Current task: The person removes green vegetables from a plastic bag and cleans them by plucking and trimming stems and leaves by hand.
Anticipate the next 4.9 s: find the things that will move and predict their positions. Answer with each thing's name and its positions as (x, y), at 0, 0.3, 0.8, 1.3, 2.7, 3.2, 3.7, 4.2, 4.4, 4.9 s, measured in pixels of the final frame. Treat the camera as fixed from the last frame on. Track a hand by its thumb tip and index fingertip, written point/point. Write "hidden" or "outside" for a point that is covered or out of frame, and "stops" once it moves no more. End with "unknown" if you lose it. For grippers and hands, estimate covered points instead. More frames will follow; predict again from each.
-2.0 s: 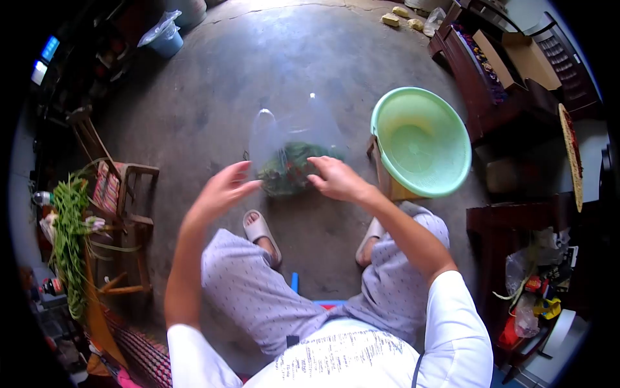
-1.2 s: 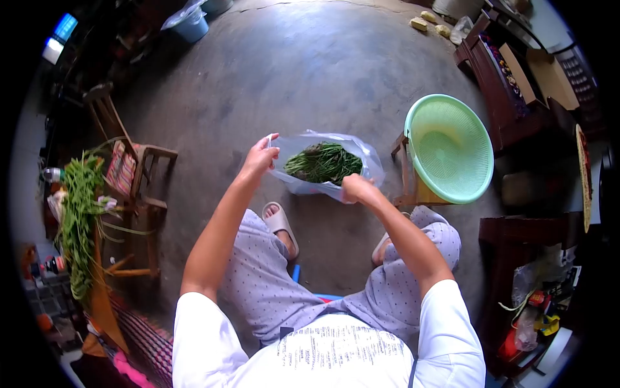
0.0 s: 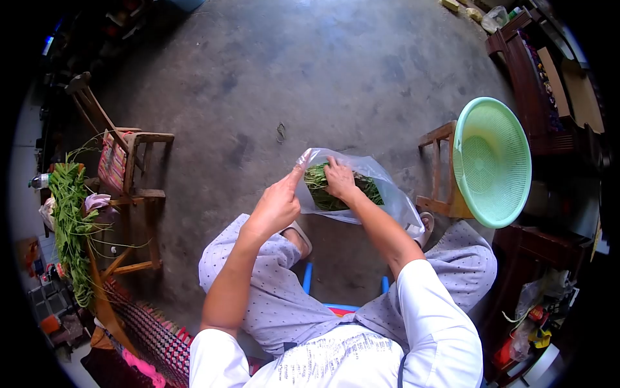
clear plastic bag: (354, 189) (353, 189) (344, 184) (347, 184) (356, 213) (351, 205) (357, 231) (366, 193) (365, 190) (358, 192)
bunch of green chives: (337, 186) (328, 188) (341, 176) (344, 157) (355, 209) (358, 223) (352, 213) stops
left hand: (289, 196)/(305, 156) (296, 197)/(289, 166) (295, 145)/(297, 149) (281, 242)/(294, 221) (287, 162)/(286, 165) (273, 151)/(270, 155) (364, 167)/(363, 163) (307, 209)/(307, 211) (309, 209)/(308, 209) (285, 190)/(282, 181)
right hand: (326, 189)/(329, 170) (333, 191)/(334, 177) (383, 152)/(380, 145) (389, 232)/(386, 225) (423, 172)/(417, 178) (423, 154)/(420, 164) (364, 203)/(381, 162) (386, 191)/(383, 191) (388, 194)/(387, 195) (393, 186)/(393, 184)

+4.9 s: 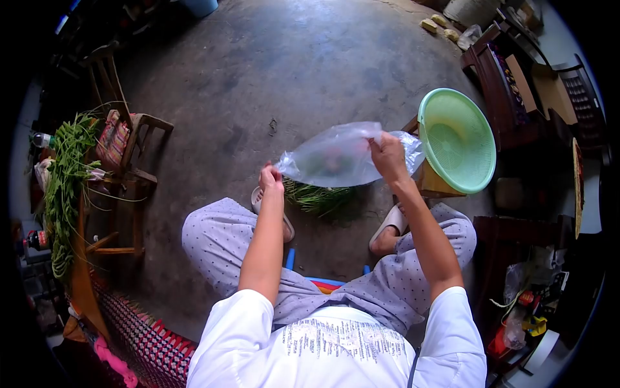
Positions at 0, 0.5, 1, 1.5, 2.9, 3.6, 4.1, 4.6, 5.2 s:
clear plastic bag: (339, 157) (361, 140) (344, 138) (348, 120) (366, 174) (416, 208) (405, 210) (402, 205) (402, 205)
left hand: (274, 168)/(272, 161) (331, 133)/(327, 132) (308, 142)/(309, 141) (321, 139)/(321, 137) (359, 186)/(350, 181) (307, 170)/(306, 151) (296, 141)/(293, 124) (320, 162)/(321, 149) (304, 151)/(308, 132)
right hand: (367, 139)/(367, 140) (377, 140)/(381, 129) (380, 149)/(380, 145) (386, 137)/(383, 137) (376, 184)/(370, 174) (406, 207)/(410, 206) (396, 213)/(396, 213) (366, 201)/(368, 199) (327, 219)/(323, 210)

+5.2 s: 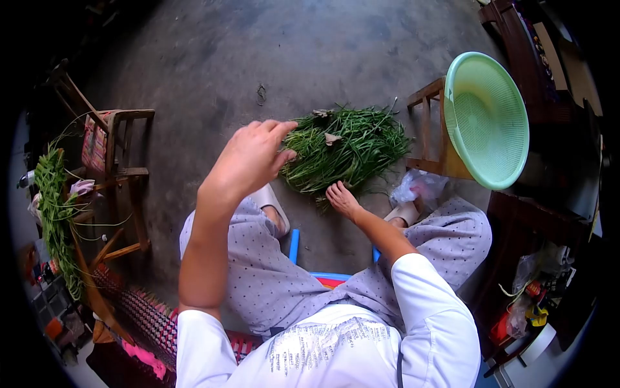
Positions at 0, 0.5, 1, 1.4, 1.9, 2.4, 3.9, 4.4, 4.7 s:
bunch of green chives: (341, 151) (346, 153) (350, 152) (333, 143) (327, 146) (331, 157) (332, 130) (313, 148) (305, 142)
loose pile of green chives: hidden hidden (302, 175) (302, 175) (296, 120) (330, 191) (270, 159) stops
dry brown leaf: (332, 139) (332, 139) (385, 169) (364, 149) (369, 157) (374, 165) (359, 161) (342, 174) (348, 159)
left hand: (290, 153)/(293, 124) (301, 143)/(306, 116) (296, 159)/(298, 140) (324, 199)/(323, 199) (302, 151)/(301, 152) (315, 128)/(307, 109) (333, 113)/(330, 102) (339, 174)/(349, 154) (328, 149)/(342, 127)
right hand: (332, 199)/(328, 188) (332, 195)/(331, 190) (350, 155)/(340, 139) (328, 134)/(326, 123) (330, 133)/(337, 140) (362, 131)/(358, 136) (350, 115)/(334, 116) (335, 118)/(339, 107) (355, 175)/(360, 164)

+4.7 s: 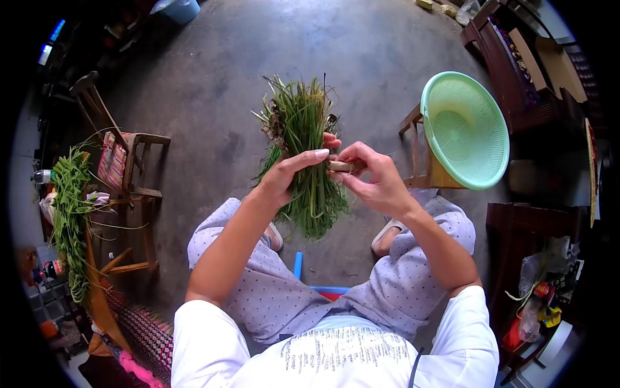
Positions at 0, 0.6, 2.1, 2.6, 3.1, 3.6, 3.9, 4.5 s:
bunch of green chives: (305, 155) (308, 150) (320, 147) (311, 148) (318, 151) (318, 157) (317, 165) (321, 159)
dry brown leaf: (339, 166) (367, 146) hidden hidden hidden hidden hidden hidden
few thin chive stalks: hidden hidden (351, 154) (369, 157) (345, 164) (353, 161) (347, 168) (350, 168)
left hand: (319, 149)/(330, 138) (322, 159)/(330, 150) (343, 160)/(340, 150) (332, 160)/(327, 153) (344, 169)/(339, 158) (343, 175)/(337, 164) (340, 182)/(335, 173) (347, 180)/(341, 170)
right hand: (341, 169)/(344, 162) (369, 152)/(366, 140) (366, 141)/(362, 141) (383, 130)/(385, 135) (348, 158)/(349, 160) (366, 139)/(366, 146) (374, 140)/(377, 143) (351, 170)/(353, 173)

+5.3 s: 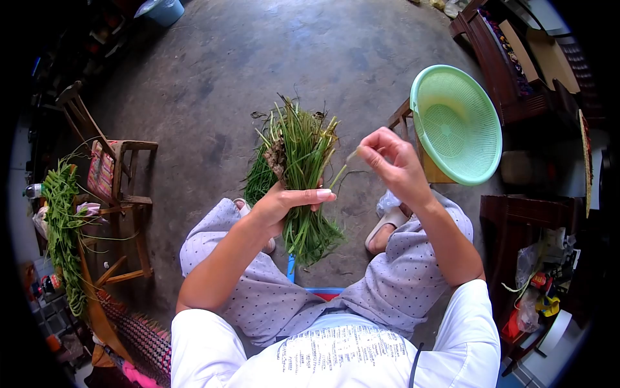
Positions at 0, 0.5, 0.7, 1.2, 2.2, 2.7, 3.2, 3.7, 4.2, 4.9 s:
bunch of green chives: (302, 175) (299, 182) (300, 184) (300, 189) (299, 191) (305, 190) (288, 178) (294, 181) (294, 178) (296, 190)
few thin chive stalks: (339, 176) (332, 184) (334, 188) (328, 195) (330, 192) (361, 204) (353, 195) (342, 198) (335, 187) (333, 190)
left hand: (325, 193)/(322, 182) (323, 196)/(323, 186) (324, 198)/(326, 187) (324, 204)/(323, 194) (321, 208)/(319, 196) (331, 210)/(334, 194) (308, 194)/(309, 190) (325, 203)/(319, 193) (322, 201)/(314, 194) (319, 206)/(317, 197)
right hand: (361, 154)/(362, 154) (339, 191)/(342, 182) (332, 189)/(333, 190) (332, 194)/(328, 193) (346, 188)/(348, 177) (340, 174)/(338, 181) (372, 158)/(373, 157) (330, 190)/(335, 189) (335, 188)/(342, 183) (335, 199)/(336, 189)

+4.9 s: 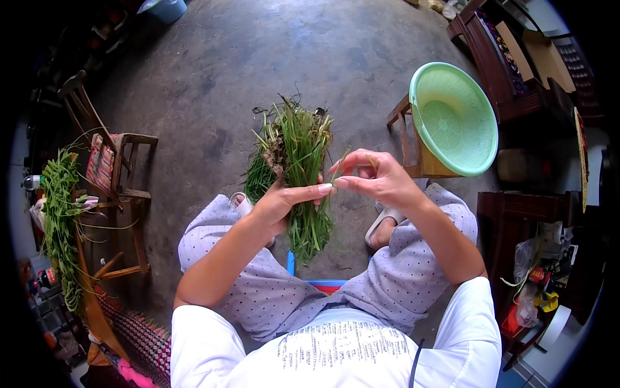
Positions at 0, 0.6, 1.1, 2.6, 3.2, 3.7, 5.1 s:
few thin chive stalks: (339, 173) (342, 175) (344, 174) (343, 175) (342, 177) (343, 178) (365, 187)
left hand: (326, 188)/(323, 180) (329, 192)/(324, 180) (328, 200)/(322, 184) (330, 199)/(323, 184) (331, 201)/(325, 186) (331, 202)/(325, 188) (319, 181)/(330, 175)
right hand: (341, 180)/(341, 172) (338, 179)/(343, 180) (371, 147)/(370, 149) (357, 169)/(358, 156) (359, 159)/(362, 165) (371, 144)/(368, 150) (354, 152)/(355, 150)

